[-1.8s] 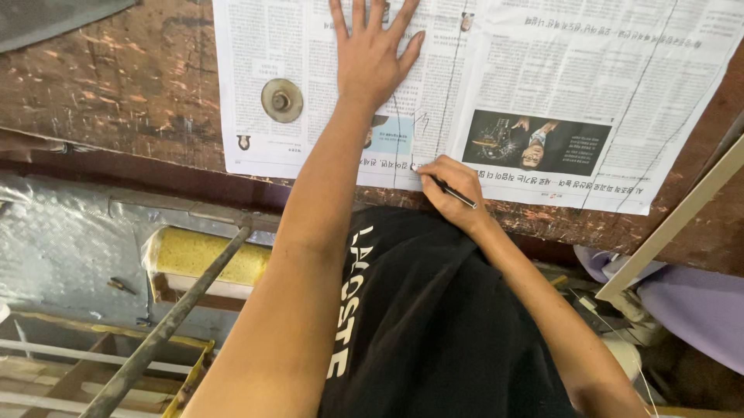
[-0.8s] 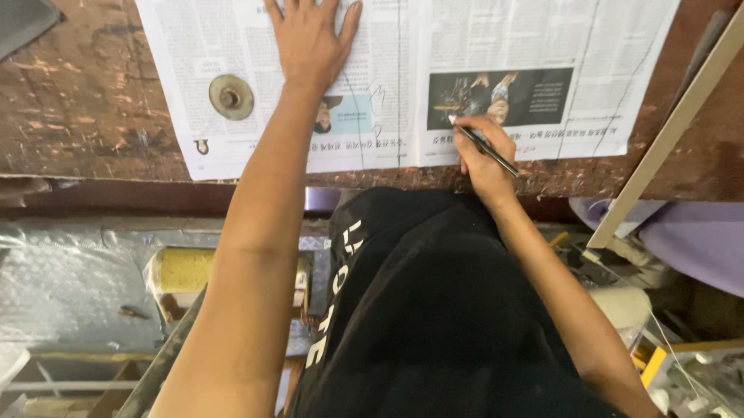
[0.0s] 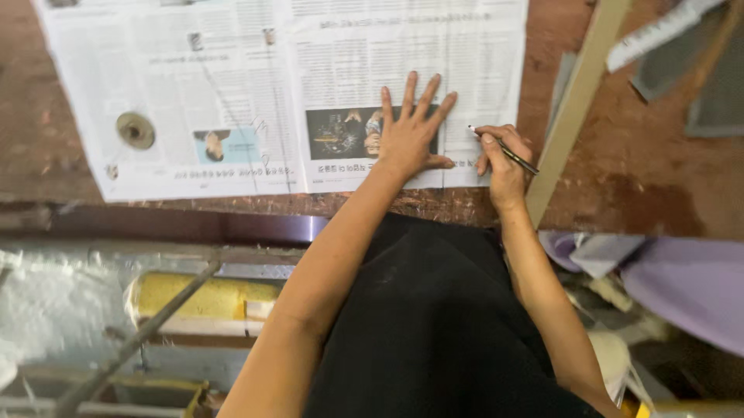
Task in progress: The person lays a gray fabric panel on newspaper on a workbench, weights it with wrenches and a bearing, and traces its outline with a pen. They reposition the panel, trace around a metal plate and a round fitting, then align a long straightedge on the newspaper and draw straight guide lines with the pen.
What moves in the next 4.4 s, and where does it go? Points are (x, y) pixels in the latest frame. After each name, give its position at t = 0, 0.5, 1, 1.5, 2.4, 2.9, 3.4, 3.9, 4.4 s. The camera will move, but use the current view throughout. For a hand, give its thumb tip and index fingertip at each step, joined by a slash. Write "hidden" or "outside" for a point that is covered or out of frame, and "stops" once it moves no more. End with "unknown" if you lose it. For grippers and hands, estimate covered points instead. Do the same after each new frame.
black pen: (507, 151) (498, 150) (504, 121) (500, 122) (504, 130) (512, 139) (508, 160) (530, 145) (493, 136)
right hand: (487, 137)/(478, 134) (473, 144)/(464, 140) (477, 111)/(472, 106) (475, 113)/(472, 107) (481, 122)/(477, 117) (492, 133)/(485, 130) (489, 146)/(479, 147) (525, 125)/(499, 124) (471, 127)/(468, 120)

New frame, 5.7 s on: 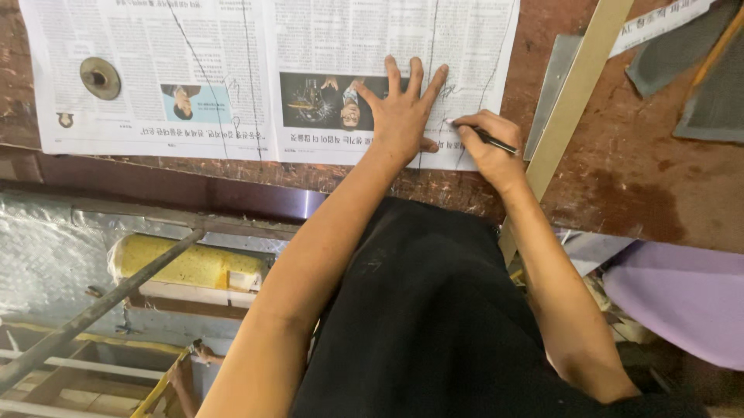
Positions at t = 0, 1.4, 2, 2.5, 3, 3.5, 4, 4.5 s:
black pen: (485, 137) (475, 171) (473, 170) (513, 167) (517, 125) (505, 95) (534, 61) (532, 80)
left hand: (433, 149)/(444, 65) (425, 162)/(448, 78) (423, 166)/(448, 80) (424, 169)/(445, 83) (430, 163)/(444, 81) (434, 71)/(425, 3) outside outside
right hand: (463, 129)/(459, 121) (458, 158)/(451, 149) (453, 158)/(451, 151) (493, 153)/(490, 145) (511, 100)/(493, 94) (484, 85)/(486, 67) (538, 40)/(502, 47) (534, 56)/(502, 65)

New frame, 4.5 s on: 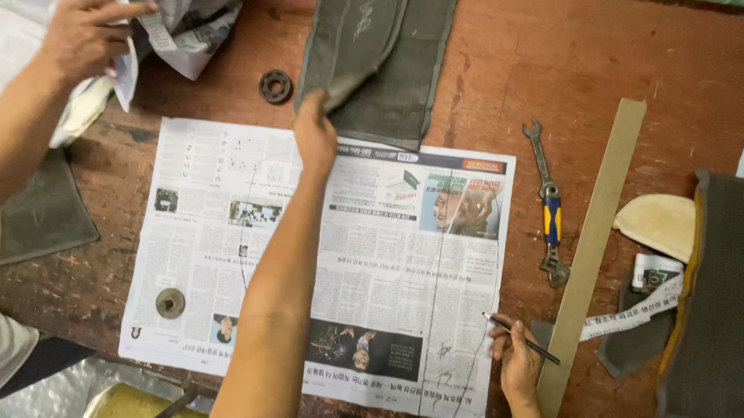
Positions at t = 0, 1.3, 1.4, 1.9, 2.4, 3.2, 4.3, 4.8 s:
black pen: (522, 339) (524, 337) (524, 336) (513, 369) outside (481, 365) (402, 376) (285, 312)
left hand: (319, 109)/(324, 83) (316, 137)/(318, 126) (335, 158)/(339, 149) (418, 344)/(433, 324) (428, 417)/(445, 351) (432, 382)/(443, 318) (257, 316)/(240, 286) (265, 324)/(252, 263)
right hand: (521, 321)/(496, 318) (524, 320)/(498, 316) (524, 320)/(499, 316) (505, 353)/(488, 347) (476, 402)/(464, 390) (463, 344)/(464, 335) (384, 364)/(381, 354) (270, 304)/(270, 296)

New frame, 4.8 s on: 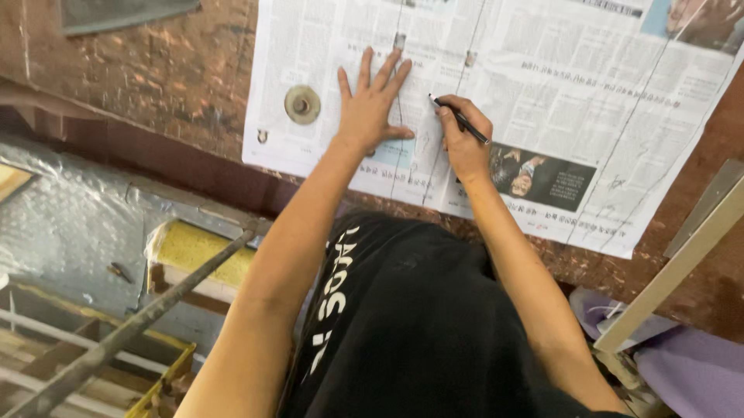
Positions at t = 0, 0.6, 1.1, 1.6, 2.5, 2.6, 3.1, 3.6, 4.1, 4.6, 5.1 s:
black pen: (460, 120) (540, 119) (590, 107) (570, 119) (632, 147) (639, 152) (622, 163) (588, 144) (601, 135) (593, 153) (567, 187)
left hand: (409, 142)/(407, 60) (425, 134)/(416, 60) (510, 123)/(552, 45) (499, 114)/(539, 30) (456, 111)/(486, 34) (455, 110)/(484, 34) (451, 111)/(480, 34) (450, 108)/(480, 32) stops
right hand: (443, 108)/(440, 100) (527, 101)/(520, 97) (573, 84)/(564, 81) (557, 102)/(551, 95) (624, 129)/(621, 121) (631, 133)/(630, 125) (606, 148)/(603, 140) (571, 127)/(569, 122) (582, 120)/(579, 113) (578, 138)/(573, 131) (553, 165)/(544, 163)

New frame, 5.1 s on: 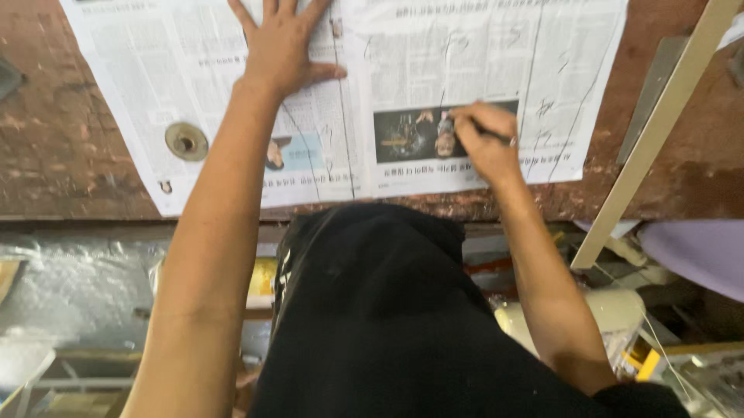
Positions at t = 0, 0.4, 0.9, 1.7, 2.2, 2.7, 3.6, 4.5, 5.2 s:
black pen: (482, 130) (488, 119) (561, 171) (636, 133) (555, 71) (548, 78) outside (593, 66) outside
round metal weight: (186, 142) (186, 142) (186, 142) (186, 142) (183, 131) (199, 110) (546, 38) stops
left hand: (340, 77)/outside (342, 81)/outside (345, 72)/(330, 0) (363, 146)/(338, 119) (239, 126)/(194, 113) (195, 102)/(192, 110) outside (477, 11)/outside outside
right hand: (461, 111)/(453, 111) (469, 100)/(462, 96) (556, 151)/(541, 148) (611, 127)/(598, 109) (533, 76)/(522, 69) (525, 85)/(514, 80) outside (580, 63)/(595, 41) outside

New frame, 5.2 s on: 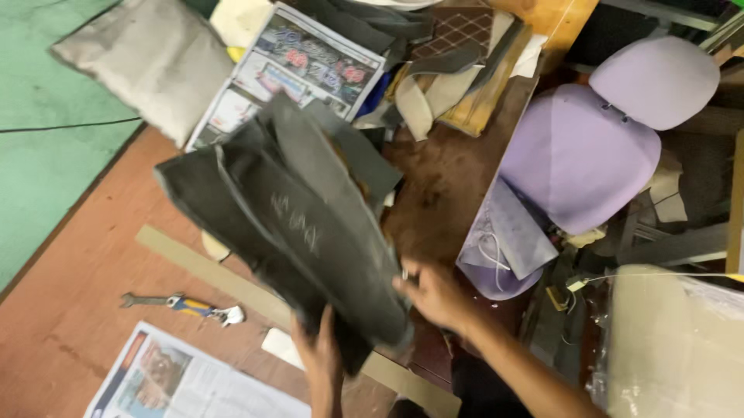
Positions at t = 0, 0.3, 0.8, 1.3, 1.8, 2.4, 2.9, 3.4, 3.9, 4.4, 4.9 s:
black pen: (409, 276) (463, 138) (445, 256) (407, 226) hidden hidden hidden hidden hidden hidden hidden
stack of gray fabric panels: (296, 223) (353, 95) (346, 219) (336, 254) (311, 237) outside outside outside outside outside outside
left hand: (329, 305)/(315, 288) (382, 178)/(364, 166) (390, 280)/(365, 273) (369, 319)/(346, 319) (356, 302)/(329, 305) outside (400, 121)/(385, 109) (342, 181)/(337, 170) (361, 170)/(350, 158) stops
right hand: (393, 277)/(393, 265) (449, 152)/(447, 139) (429, 264)/(430, 251) (398, 248)/(410, 235) (394, 242)/(382, 227) outside outside outside outside outside (314, 28)/(311, 20)

